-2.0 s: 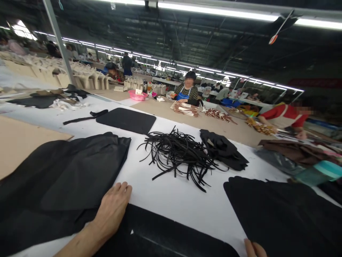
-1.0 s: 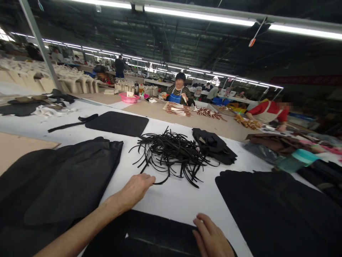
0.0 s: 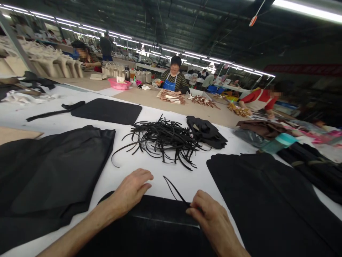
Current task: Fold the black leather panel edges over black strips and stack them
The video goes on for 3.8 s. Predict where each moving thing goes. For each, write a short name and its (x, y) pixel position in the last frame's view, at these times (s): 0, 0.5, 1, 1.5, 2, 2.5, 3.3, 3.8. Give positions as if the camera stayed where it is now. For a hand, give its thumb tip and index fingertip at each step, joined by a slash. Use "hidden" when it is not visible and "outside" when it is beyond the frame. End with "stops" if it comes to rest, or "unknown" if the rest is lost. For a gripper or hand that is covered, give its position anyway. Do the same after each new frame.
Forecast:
thin black strip: (177, 193) (159, 222) outside outside (158, 247) (154, 246) (162, 232) (163, 228)
thin black strip: (173, 194) (162, 228) (160, 252) hidden hidden hidden hidden hidden
left hand: (148, 184)/(154, 182) (158, 210)/(161, 222) (103, 235)/(110, 225) outside (121, 241)/outside (123, 248)/(123, 251) (123, 224)/(119, 231) (118, 217)/(116, 226)
right hand: (190, 208)/(194, 215) (172, 242)/(180, 253) (169, 252)/(161, 255) outside outside (186, 247)/(182, 252) (201, 235)/(205, 252) (201, 236)/(203, 248)

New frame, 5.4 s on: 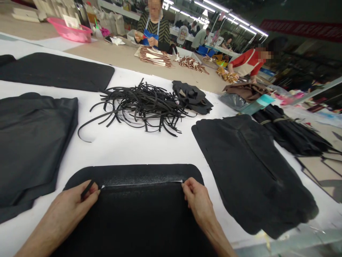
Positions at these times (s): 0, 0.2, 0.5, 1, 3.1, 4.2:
thin black strip: hidden hidden hidden hidden (139, 236) (147, 178)
right hand: (184, 184)/(185, 193) (183, 184)/(185, 192) (183, 184)/(186, 192) (163, 203)/(150, 193) (151, 232)/(146, 233) (181, 176)/(183, 181)

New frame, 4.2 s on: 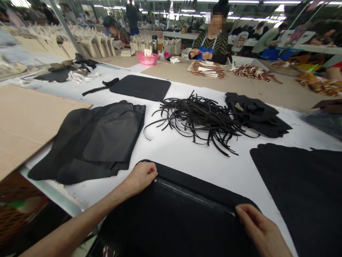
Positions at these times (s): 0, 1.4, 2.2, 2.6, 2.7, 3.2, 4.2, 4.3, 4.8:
left hand: (156, 174)/(155, 179) (152, 181)/(163, 180) (162, 189)/(185, 185) (162, 189)/(186, 185) (162, 190)/(185, 185) (163, 191)/(186, 185) (139, 178)/(149, 171) (152, 191)/(164, 184) (176, 229)/(191, 220)
right hand: (237, 208)/(237, 216) (239, 208)/(241, 219) (240, 209)/(243, 215) (223, 213)/(209, 197) (220, 217)/(206, 198) (209, 214)/(191, 188) (242, 214)/(235, 205) (222, 201)/(217, 194) (201, 190)/(206, 191)

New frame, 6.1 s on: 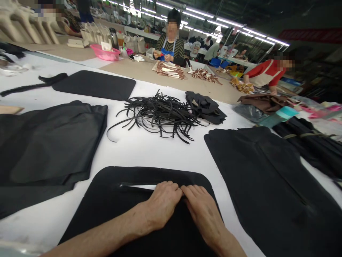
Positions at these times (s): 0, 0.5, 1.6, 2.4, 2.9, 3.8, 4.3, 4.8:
black leather panel with slit: (152, 218) (155, 218) (158, 222) (155, 222) (154, 218) (150, 214) (151, 210) (151, 211)
left hand: (175, 203)/(180, 200) (132, 193)/(139, 192) (139, 206)/(150, 195) (112, 200)/(128, 198) (107, 194)/(127, 190) (113, 183)/(125, 184) (118, 185)/(128, 183) (124, 179)/(128, 182)
right hand: (190, 198)/(181, 194) (175, 194)/(168, 197) (157, 202)/(151, 195) (202, 210)/(192, 199) (199, 201)/(189, 188) (168, 192)/(164, 188) (142, 186)/(136, 184) (140, 181)/(138, 183)

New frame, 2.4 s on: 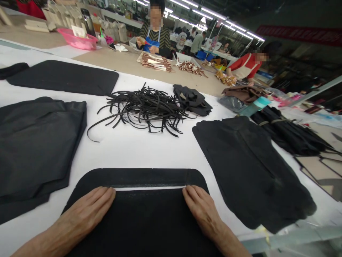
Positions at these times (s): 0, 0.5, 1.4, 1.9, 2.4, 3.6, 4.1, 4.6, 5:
black leather panel with slit: (147, 218) (145, 215) (136, 214) (138, 209) (138, 209) (141, 208) (143, 207) (143, 208) (145, 209)
left hand: (97, 206)/(116, 200) (90, 200)/(114, 192) (96, 188)/(111, 186) (103, 188)/(114, 185) (109, 181)/(115, 183) (109, 177)/(112, 182) (113, 184)/(121, 185) (112, 196)/(126, 179) (127, 191)/(149, 175)
right hand: (191, 198)/(182, 189) (188, 190)/(179, 179) (157, 188)/(153, 184) (131, 185)/(124, 184) (128, 180)/(125, 183) (162, 172)/(161, 178) (162, 171)/(161, 177) stops

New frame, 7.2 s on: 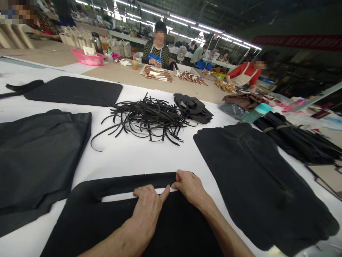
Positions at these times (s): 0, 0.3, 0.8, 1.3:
left hand: (152, 199)/(169, 186) (150, 200)/(169, 186) (151, 200)/(169, 185) (171, 204)/(180, 187)
right hand: (176, 185)/(178, 184) (184, 182)/(186, 184) (184, 179)/(185, 183) (193, 208)/(182, 197)

